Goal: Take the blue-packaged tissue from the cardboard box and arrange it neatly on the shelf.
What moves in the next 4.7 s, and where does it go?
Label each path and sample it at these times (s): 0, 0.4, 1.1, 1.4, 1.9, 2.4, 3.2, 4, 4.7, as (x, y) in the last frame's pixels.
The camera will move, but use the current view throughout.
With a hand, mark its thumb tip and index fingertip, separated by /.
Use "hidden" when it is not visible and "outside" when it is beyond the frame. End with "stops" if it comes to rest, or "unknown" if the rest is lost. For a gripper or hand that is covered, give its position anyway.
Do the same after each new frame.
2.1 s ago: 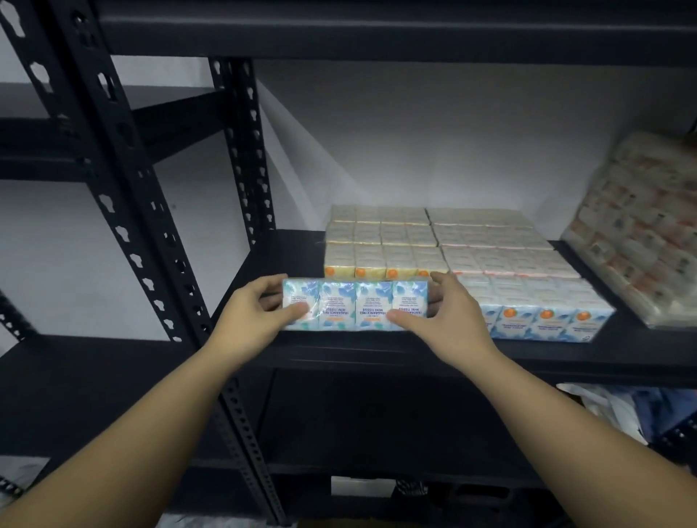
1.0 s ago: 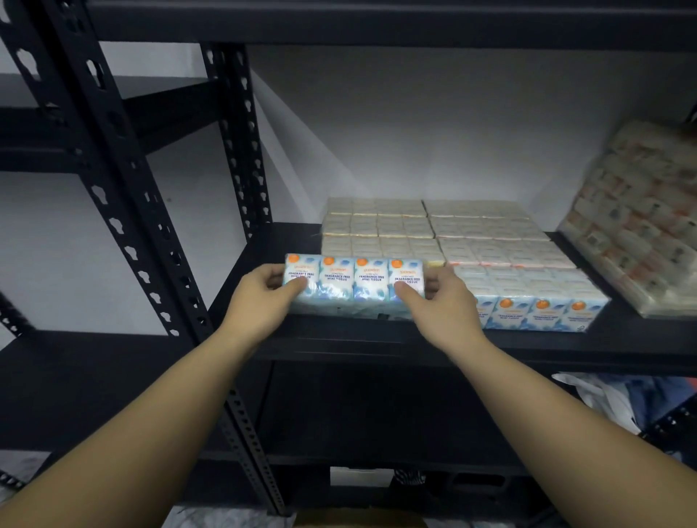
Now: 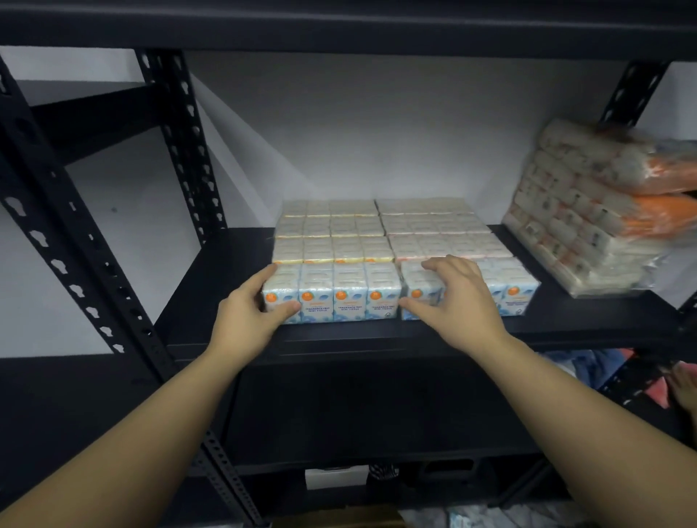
blue tissue multipack: (332, 293) (339, 291) (337, 290) (339, 290) (373, 289) (381, 290) stops
blue tissue multipack: (468, 287) (467, 288) (471, 285) (473, 286) (502, 286) (510, 285) stops
yellow tissue multipack: (332, 250) (332, 250) (332, 250) (335, 247) (366, 248) stops
yellow tissue multipack: (330, 226) (330, 226) (330, 226) (330, 226) (330, 226) (330, 226) (330, 229) (364, 227) (371, 224)
yellow tissue multipack: (329, 208) (329, 208) (329, 208) (329, 208) (329, 208) (329, 208) (329, 207) (360, 206) (367, 205)
pink tissue multipack: (450, 246) (450, 246) (450, 246) (452, 245) (480, 244) (492, 243) stops
pink tissue multipack: (436, 223) (436, 223) (436, 223) (436, 223) (436, 223) (436, 223) (436, 223) (464, 222) (472, 219)
pink tissue multipack: (425, 206) (425, 206) (425, 206) (425, 206) (425, 206) (425, 206) (425, 206) (450, 205) (457, 202)
left hand: (298, 306)/(277, 264) (340, 305)/(318, 240) (324, 299)/(282, 236) (324, 296)/(312, 257) (358, 290)/(337, 253) (355, 272)/(331, 246) (316, 218)/(309, 211) (350, 211)/(348, 212) (328, 196)/(342, 213)
right hand: (403, 300)/(423, 265) (420, 308)/(431, 248) (387, 308)/(400, 235) (379, 303)/(393, 238) (413, 298)/(424, 239) (414, 283)/(424, 233) (393, 250)/(413, 224) (393, 249)/(418, 224) (396, 242)/(422, 221)

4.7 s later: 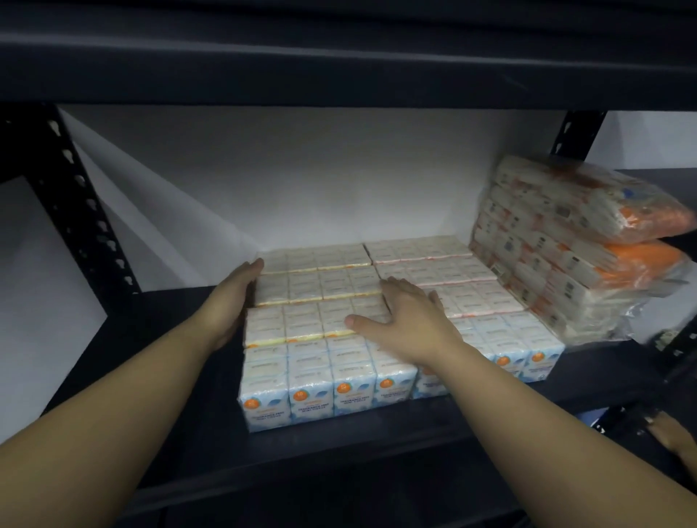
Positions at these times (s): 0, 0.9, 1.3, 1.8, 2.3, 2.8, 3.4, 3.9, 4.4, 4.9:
blue tissue multipack: (329, 380) (332, 380) (335, 377) (339, 375) (340, 379) (342, 379) (338, 368) stops
left hand: (261, 257)/(283, 272) (283, 332)/(278, 309) (292, 328)/(285, 299) (285, 317)/(283, 296) (282, 346)/(280, 319) (297, 341)/(265, 311) (369, 388)/(345, 307) (370, 385)/(342, 307) (395, 392)/(368, 319) (389, 386)/(367, 317)
right hand: (347, 314)/(379, 277) (405, 334)/(416, 288) (426, 341)/(436, 295) (426, 337)/(437, 293) (434, 384)/(442, 295) (436, 391)/(438, 295) (434, 385)/(431, 291) (428, 374)/(428, 287) (424, 388)/(418, 301) (431, 386)/(431, 299)

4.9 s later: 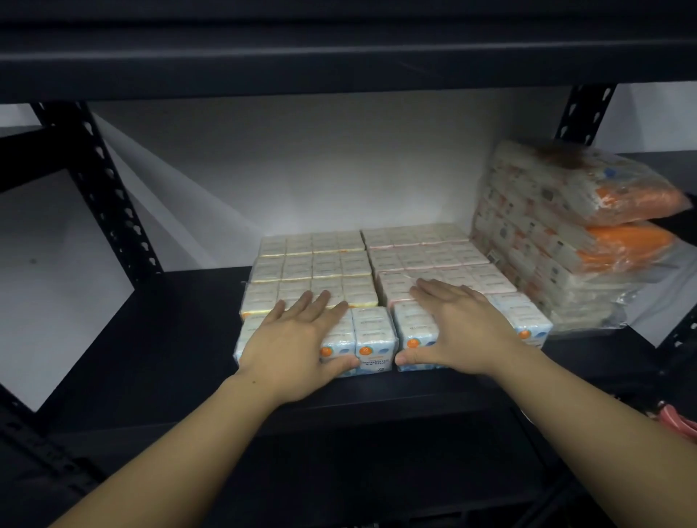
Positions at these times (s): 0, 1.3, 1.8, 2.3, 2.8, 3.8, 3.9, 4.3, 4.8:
left hand: (358, 356)/(345, 294) (355, 355)/(343, 296) (319, 334)/(285, 283) (317, 346)/(276, 285) (326, 348)/(272, 287) (319, 271)/(290, 261) (316, 269)/(287, 259) (317, 269)/(288, 255) (337, 297)/(309, 264)
right hand: (396, 358)/(411, 281) (401, 358)/(396, 292) (434, 294)/(463, 272) (443, 299)/(476, 271) (446, 307)/(486, 272) (415, 249)/(452, 228) (412, 248)/(450, 226) (412, 251)/(439, 227) (379, 278)/(389, 253)

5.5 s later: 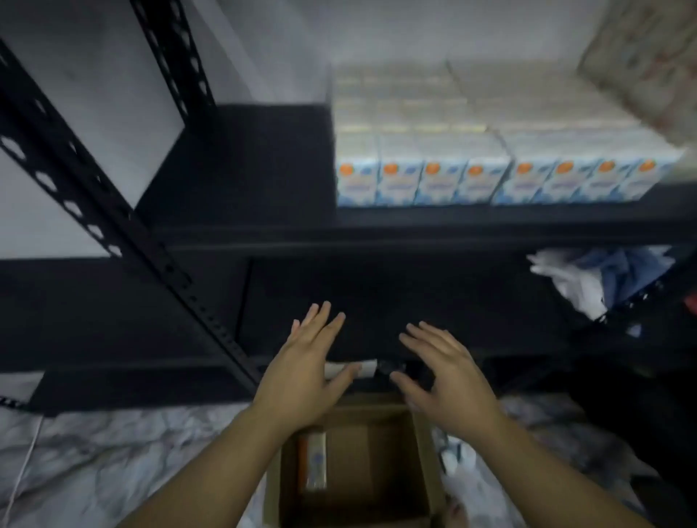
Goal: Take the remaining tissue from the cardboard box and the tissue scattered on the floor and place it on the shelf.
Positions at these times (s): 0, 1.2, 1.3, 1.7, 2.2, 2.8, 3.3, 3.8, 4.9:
flat orange and white tissue pack: (313, 461) (315, 456) (315, 456) (323, 456) (332, 463) (340, 431) (289, 341) (254, 191) (258, 132)
left hand: (360, 361)/(344, 305) (338, 458)/(307, 452) (339, 453)/(306, 451) (338, 460)/(313, 444) (346, 481)/(320, 446) (364, 453)/(317, 391) (324, 354)/(243, 295) (283, 215)/(233, 143) (293, 131)/(276, 106)
right hand: (393, 373)/(398, 333) (397, 446)/(418, 423) (396, 448)/(417, 424) (396, 448)/(416, 423) (400, 447)/(420, 424) (416, 406)/(423, 383) (390, 261)/(397, 229) (362, 152)/(384, 132) (368, 154)/(388, 134)

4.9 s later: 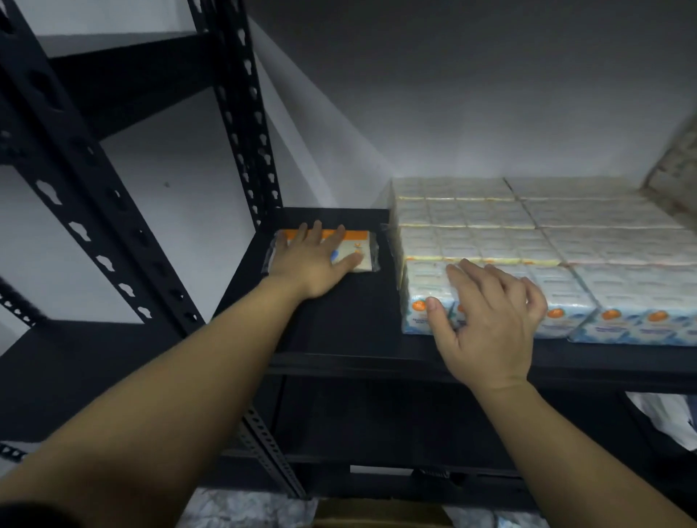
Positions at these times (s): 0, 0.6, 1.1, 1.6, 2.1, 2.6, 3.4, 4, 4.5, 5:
flat orange and white tissue pack: (323, 250) (329, 222) stops
left hand: (357, 253)/(341, 224) (358, 218)/(345, 193) (362, 238)/(349, 217) (367, 274)/(346, 236) (532, 474)/(490, 404) outside outside outside outside outside
right hand: (437, 295)/(455, 272) (436, 296)/(453, 269) (436, 294)/(453, 268) (435, 294)/(451, 269) (578, 449)/(570, 411) outside outside outside outside outside

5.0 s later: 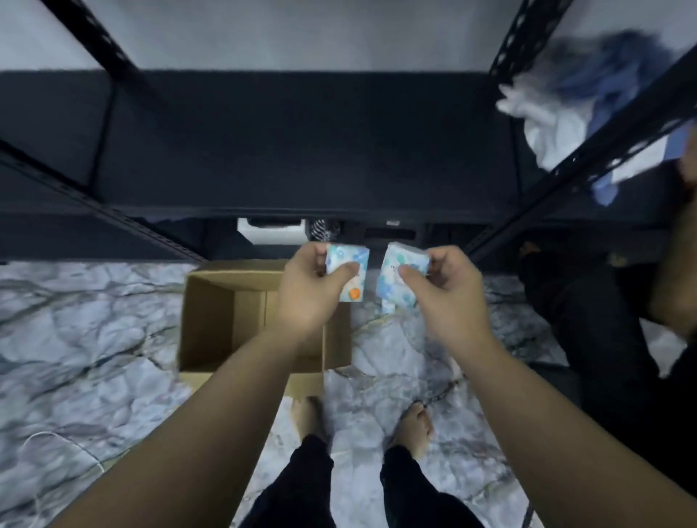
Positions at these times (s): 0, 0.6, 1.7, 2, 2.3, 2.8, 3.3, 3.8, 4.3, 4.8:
small blue tissue packet: (346, 272) outside outside outside outside outside outside outside outside outside
small blue tissue packet: (402, 274) outside outside outside outside hidden hidden outside outside outside
left hand: (353, 265)/(342, 258) outside outside outside outside outside outside outside outside outside
right hand: (404, 267)/(418, 267) (38, 32)/outside outside outside outside unknown

